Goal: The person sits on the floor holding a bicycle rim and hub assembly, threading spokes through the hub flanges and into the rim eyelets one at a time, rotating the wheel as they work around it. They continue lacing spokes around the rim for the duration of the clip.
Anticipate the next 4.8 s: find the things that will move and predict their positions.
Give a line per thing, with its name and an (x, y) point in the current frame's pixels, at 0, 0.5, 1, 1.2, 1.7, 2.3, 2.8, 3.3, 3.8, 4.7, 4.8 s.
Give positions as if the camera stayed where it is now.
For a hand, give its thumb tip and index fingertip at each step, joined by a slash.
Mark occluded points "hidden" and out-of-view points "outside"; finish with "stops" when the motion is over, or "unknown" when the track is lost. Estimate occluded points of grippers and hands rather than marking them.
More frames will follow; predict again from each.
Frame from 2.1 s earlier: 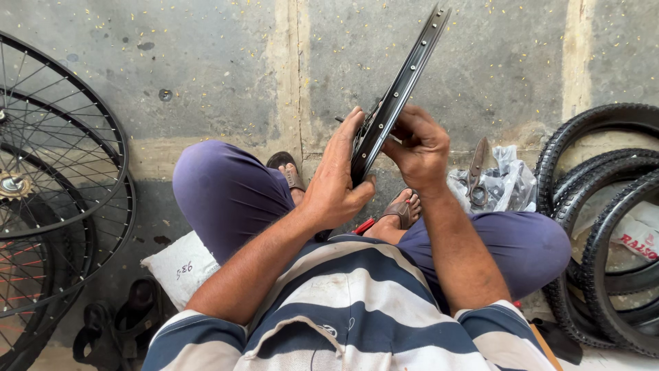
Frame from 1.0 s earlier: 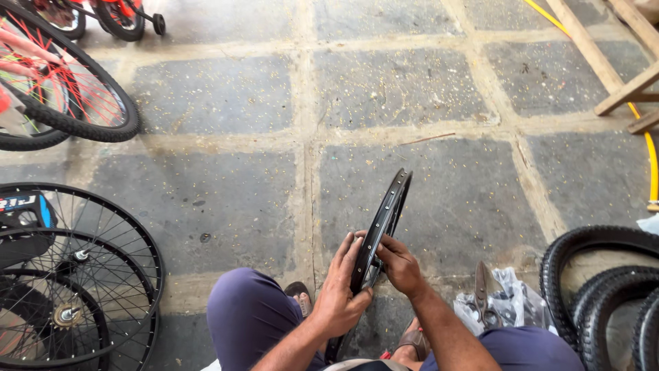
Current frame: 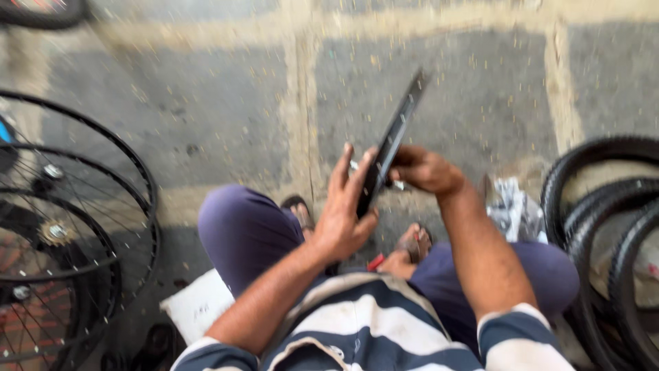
small metal spoke wrench: hidden hidden hidden hidden (402, 175) hidden hidden (391, 177) (396, 179) (408, 185) (401, 190)
left hand: (365, 213)/(364, 155) (371, 216)/(370, 157) (370, 209)/(368, 149) (367, 209)/(363, 151) (375, 216)/(370, 158) (378, 219)/(360, 157) (379, 222)/(361, 161) (363, 222)/(365, 170) (370, 209)/(356, 151) (372, 169)/(388, 173) (371, 172)/(387, 174)
right hand: (390, 177)/(377, 159) (375, 169)/(369, 153) (383, 174)/(370, 155) (378, 178)/(373, 154) (385, 170)/(391, 162) (376, 180)/(382, 159) (394, 179)/(393, 170) (396, 181)/(401, 168) (374, 177)/(381, 150) (382, 179)/(390, 163) (378, 173)/(394, 168)

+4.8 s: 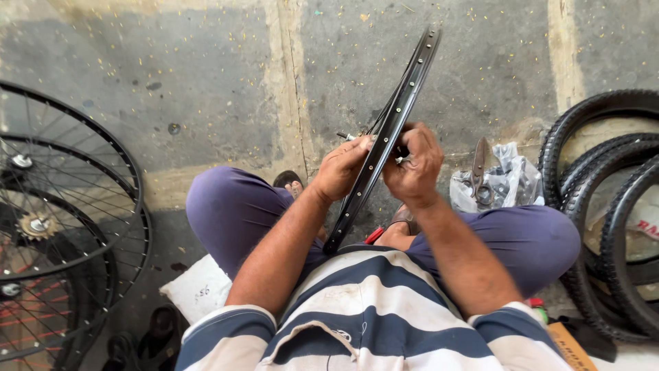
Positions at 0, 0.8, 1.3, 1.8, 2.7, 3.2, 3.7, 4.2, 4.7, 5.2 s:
black spoked bicycle wheel: (385, 139) (389, 139) (395, 139) (397, 139) (398, 138) (385, 128) (370, 133) (369, 131) (379, 125) (385, 128)
small metal spoke wrench: (403, 160) (409, 156) (413, 153) (417, 155) (418, 156) (410, 125) hidden hidden hidden hidden
left hand: (368, 142)/(386, 143) (380, 140)/(399, 147) (378, 152)/(389, 156) (382, 147)/(399, 142) (361, 132)/(402, 143) (362, 200)/(363, 147) (358, 172)/(345, 106) (381, 173)/(351, 108) (389, 178)/(362, 118) (396, 184)/(365, 121)
right hand: (377, 142)/(394, 136) (387, 158)/(385, 129) (380, 142)/(393, 136) (381, 148)/(400, 139) (394, 165)/(392, 140) (396, 141)/(413, 115) (370, 121)/(357, 111) (361, 149)/(374, 131) (371, 146)/(376, 125) (362, 143)/(365, 119)

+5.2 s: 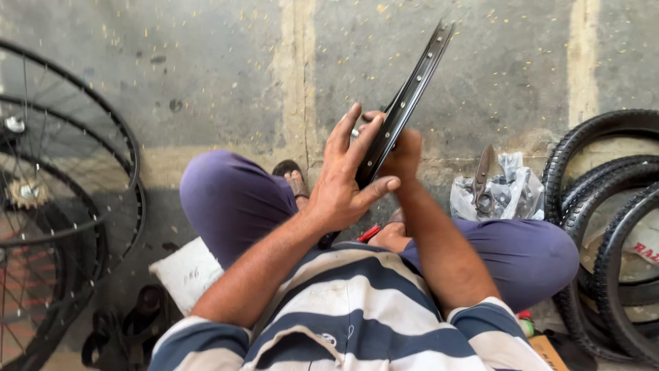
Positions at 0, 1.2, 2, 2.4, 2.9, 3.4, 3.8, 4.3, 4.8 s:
left hand: (397, 187)/(371, 119) (397, 186)/(355, 116) (392, 185)/(353, 118) (395, 189)/(358, 121) (394, 186)/(353, 119) (393, 187)/(353, 120) (398, 191)/(357, 122) (396, 191)/(355, 122) (366, 221)/(356, 163)
right hand: (367, 141)/(371, 116) (384, 148)/(394, 128) (396, 151)/(381, 127) (383, 149)/(392, 126) (398, 140)/(393, 127) (397, 140)/(383, 118) (379, 138)/(405, 132) (403, 141)/(389, 122) (400, 125)/(390, 119)

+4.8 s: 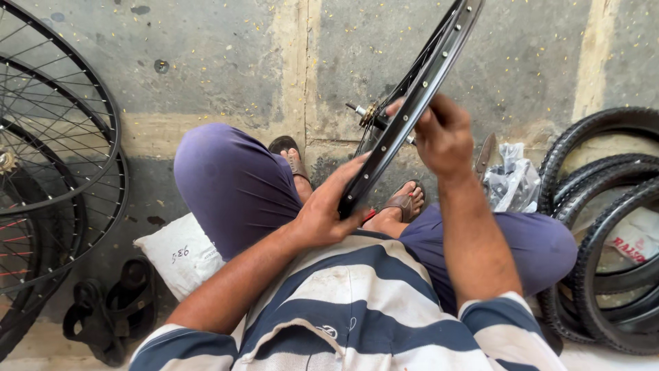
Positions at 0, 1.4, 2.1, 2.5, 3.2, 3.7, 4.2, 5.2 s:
black spoked bicycle wheel: (404, 115) (413, 124) (419, 123) (418, 122) (419, 123) (422, 117) (409, 109) (409, 114)
left hand: (372, 209)/(368, 148) (393, 128)/(413, 130) (392, 138)/(412, 131) (401, 132)/(419, 136) (400, 133)/(421, 131) (370, 186)/(371, 148) (382, 173)/(396, 97) (392, 119)/(412, 113)
right hand: (418, 108)/(406, 102) (394, 134)/(410, 114) (389, 133)/(418, 128) (407, 157)/(415, 116) (406, 159)/(412, 123) (423, 138)/(425, 124) (419, 124)/(424, 112) (405, 130)/(416, 104)

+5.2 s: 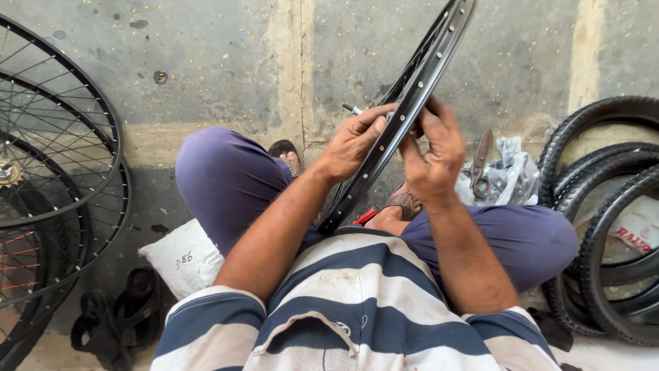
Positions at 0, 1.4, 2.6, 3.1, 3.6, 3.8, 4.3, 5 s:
black spoked bicycle wheel: (402, 111) (413, 119) (414, 120) (415, 117) (405, 109) (407, 108) (405, 114) (408, 116)
left hand: (386, 117)/(405, 111) (401, 122)/(422, 126) (401, 123)/(418, 124) (375, 143)/(382, 124) (380, 176)/(389, 105) (380, 177)/(385, 100) (377, 141)/(387, 106) (387, 133)/(402, 132)
right hand: (398, 127)/(407, 102) (410, 141)/(416, 110) (407, 145)/(404, 111) (408, 128)/(416, 114) (435, 117)/(436, 107) (410, 124)/(403, 111) (379, 122)/(410, 115) (387, 124)/(407, 120)

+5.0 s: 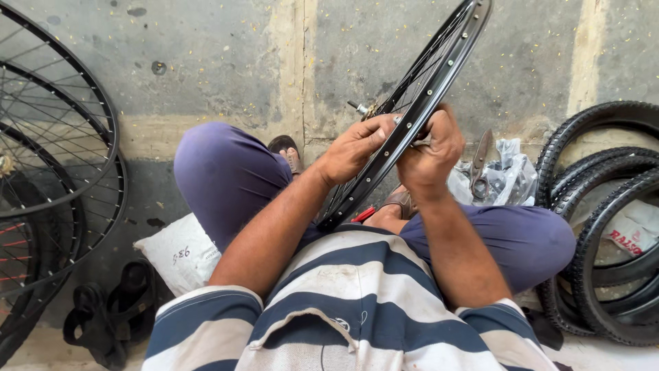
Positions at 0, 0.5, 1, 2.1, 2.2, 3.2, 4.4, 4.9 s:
black spoked bicycle wheel: (410, 113) (416, 117) (412, 115) (389, 108) (381, 119) (406, 114) stops
small metal spoke wrench: (421, 140) (427, 141) (432, 138) hidden hidden hidden (431, 128) (426, 128)
left hand: (388, 130)/(403, 129) (392, 124)/(409, 120) (393, 117)/(409, 132) (378, 160)/(380, 87) (376, 127)/(383, 88) (396, 112)/(415, 118) (390, 120)/(411, 114) (394, 105)/(409, 104)
right hand: (389, 121)/(409, 117) (389, 126)/(412, 126) (407, 145)/(404, 112) (407, 108)/(399, 84) (397, 127)/(405, 94) (404, 132)/(406, 98) (394, 121)/(413, 107) (389, 118)/(407, 101)

